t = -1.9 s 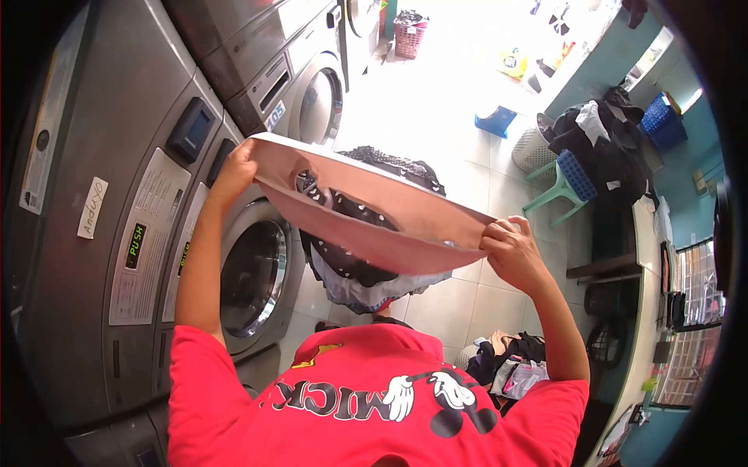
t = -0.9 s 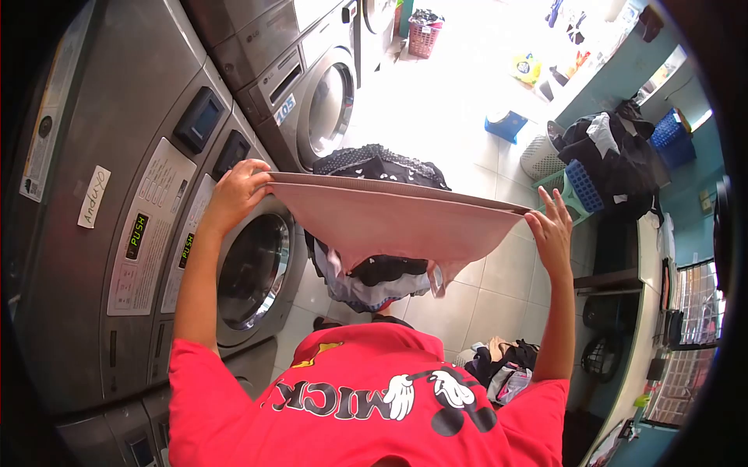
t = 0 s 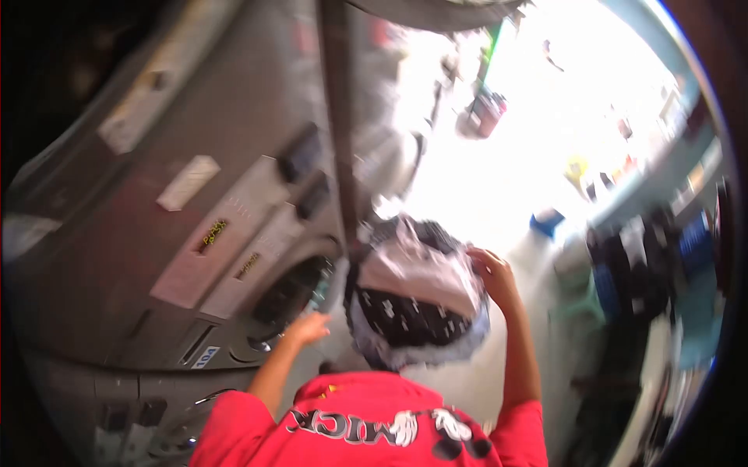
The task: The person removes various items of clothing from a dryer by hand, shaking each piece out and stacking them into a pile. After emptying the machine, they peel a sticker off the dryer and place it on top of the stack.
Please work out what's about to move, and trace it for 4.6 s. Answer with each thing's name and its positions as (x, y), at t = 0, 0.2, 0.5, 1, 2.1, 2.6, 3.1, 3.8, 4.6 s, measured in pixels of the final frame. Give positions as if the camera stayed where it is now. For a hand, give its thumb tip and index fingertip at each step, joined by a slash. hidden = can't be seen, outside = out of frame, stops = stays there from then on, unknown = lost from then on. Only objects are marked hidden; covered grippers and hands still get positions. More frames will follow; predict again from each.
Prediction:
large black shirt: hidden hidden hidden outside (474, 253) (469, 251) (475, 166) (411, 281) (411, 281)
left hand: (328, 334)/(330, 319) (307, 348)/(304, 332) (291, 373)/(286, 360) (281, 355)/(281, 338) (396, 239)/(406, 208) (401, 176)/(398, 153) (376, 120)/(387, 86) (341, 338)/(350, 328) (91, 349)/(89, 344)
right hand: (475, 264)/(469, 255) (337, 119)/(313, 98) (109, 41)/(101, 18) unknown

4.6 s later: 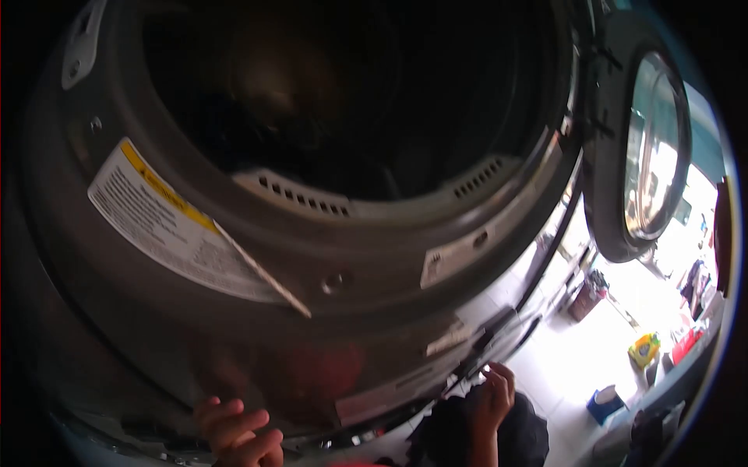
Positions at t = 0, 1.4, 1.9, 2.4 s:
blue and white patterned shorts: hidden (259, 163) (279, 141) (297, 122)
left hand: (262, 439)/(263, 435) (278, 409)/(273, 398) unknown
right hand: (490, 381)/(487, 376) (447, 47)/(441, 46) unknown

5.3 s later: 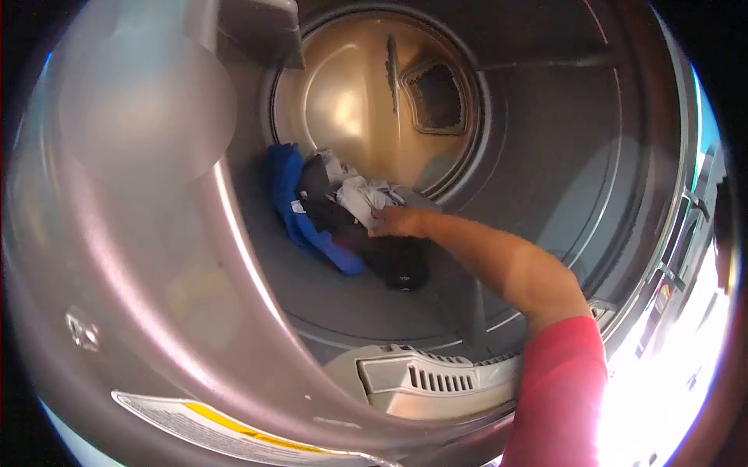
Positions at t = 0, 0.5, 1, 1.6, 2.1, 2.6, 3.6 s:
blue and white patterned shorts: hidden hidden (382, 200) (453, 241) (633, 218) outside outside
dark gray top with pale trim: (368, 243) hidden hidden (533, 344) (533, 344) hidden hidden

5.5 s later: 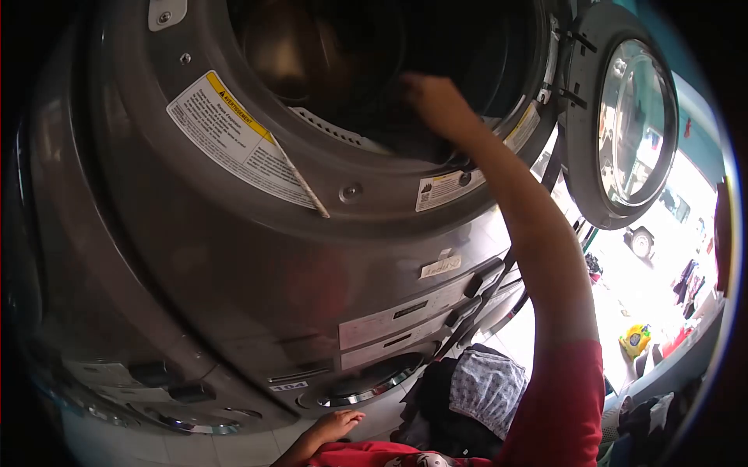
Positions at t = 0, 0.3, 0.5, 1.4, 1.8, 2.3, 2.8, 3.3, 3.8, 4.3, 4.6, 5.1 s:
dark gray top with pale trim: (409, 126) (538, 106) (611, 224) (513, 418) (514, 417) (496, 431) (491, 440) (473, 437) (479, 441) (505, 437) (541, 444) (552, 388)
left hand: (359, 422)/(364, 415) (375, 404)/(382, 390) (429, 394)/(433, 354) (511, 389)/(514, 378) (509, 372)/(517, 368) (501, 374)/(501, 364) (485, 344)/(480, 337) (484, 349)/(482, 344) (478, 363)/(476, 356) (481, 362)/(479, 352) (484, 375)/(489, 365) (568, 299)/(565, 292)
right hand: (411, 88)/(409, 69) (622, 40)/(620, 31) (683, 141)/(670, 127) (567, 424)/(572, 422) (563, 437)/(571, 434) outside outside outside outside (560, 466)/(569, 464) outside (644, 376)/(643, 376)

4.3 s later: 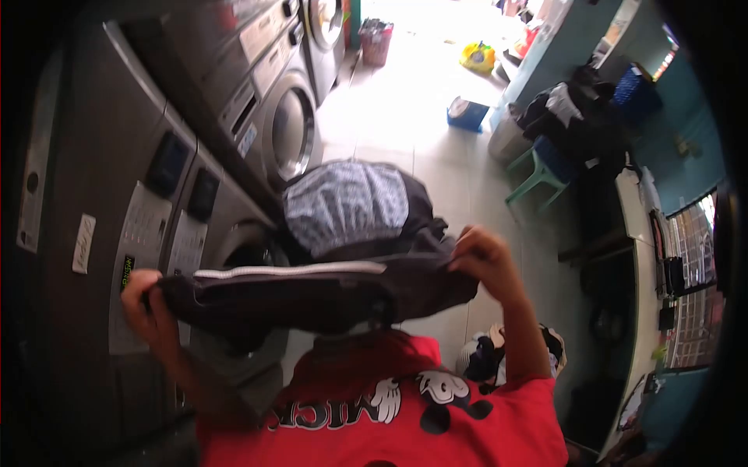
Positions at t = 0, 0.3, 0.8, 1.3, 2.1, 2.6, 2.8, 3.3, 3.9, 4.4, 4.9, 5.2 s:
dark gray top with pale trim: (316, 298) (332, 308) (346, 178) (356, 194) (286, 254) stops
turquoise tank top: hidden hidden hidden hidden hidden hidden hidden (37, 129) (179, 139) (343, 182) (352, 201) (372, 209)
left hand: (155, 289)/(149, 278) (131, 327)/(128, 311) (231, 91)/(224, 88) (304, 246)/(301, 242) (253, 345)/(252, 337) (242, 370)/(241, 365) (233, 371)/(233, 367) (241, 354)/(241, 349) (190, 278)/(180, 239) (229, 202)/(266, 192) (348, 246)/(315, 237) (319, 230)/(325, 224)
right hand: (449, 269)/(461, 259) (561, 273)/(569, 271) (488, 77)/(487, 78) (468, 207)/(469, 209) unknown

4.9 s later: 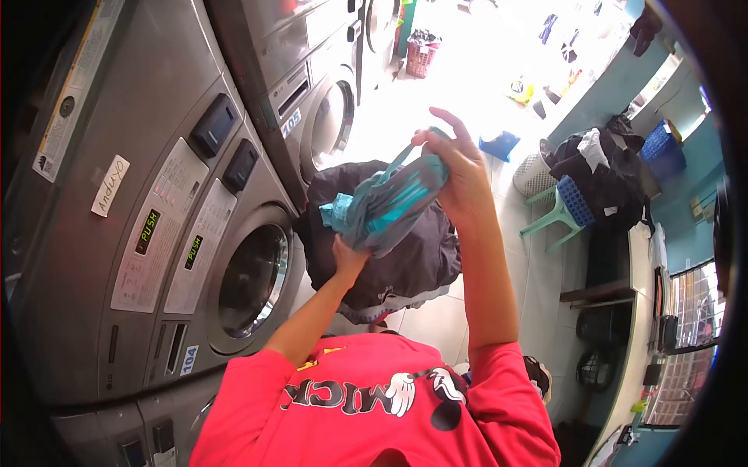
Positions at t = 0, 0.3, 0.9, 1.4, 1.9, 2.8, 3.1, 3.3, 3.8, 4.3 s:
turquoise tank top: (386, 204) (404, 215) (393, 253) (393, 260) (361, 280) (393, 115) (377, 212) (364, 226) stops
left hand: (374, 247)/(342, 232) (350, 226)/(356, 221) (319, 232)/(321, 229) (298, 238)/(298, 235) (62, 243)/(58, 154) (228, 70)/(249, 65) (338, 294)/(343, 289) (329, 322)/(328, 316) (274, 326)/(273, 320) (254, 353)/(251, 348)
right hand: (430, 137)/(428, 113) (487, 177)/(499, 151) (534, 245)/(537, 225) (555, 247)/(535, 232) (648, 389)/(686, 254) (605, 153)/(597, 140) (481, 282)/(477, 281) (453, 288)/(450, 285) (56, 98)/(46, 98) unknown

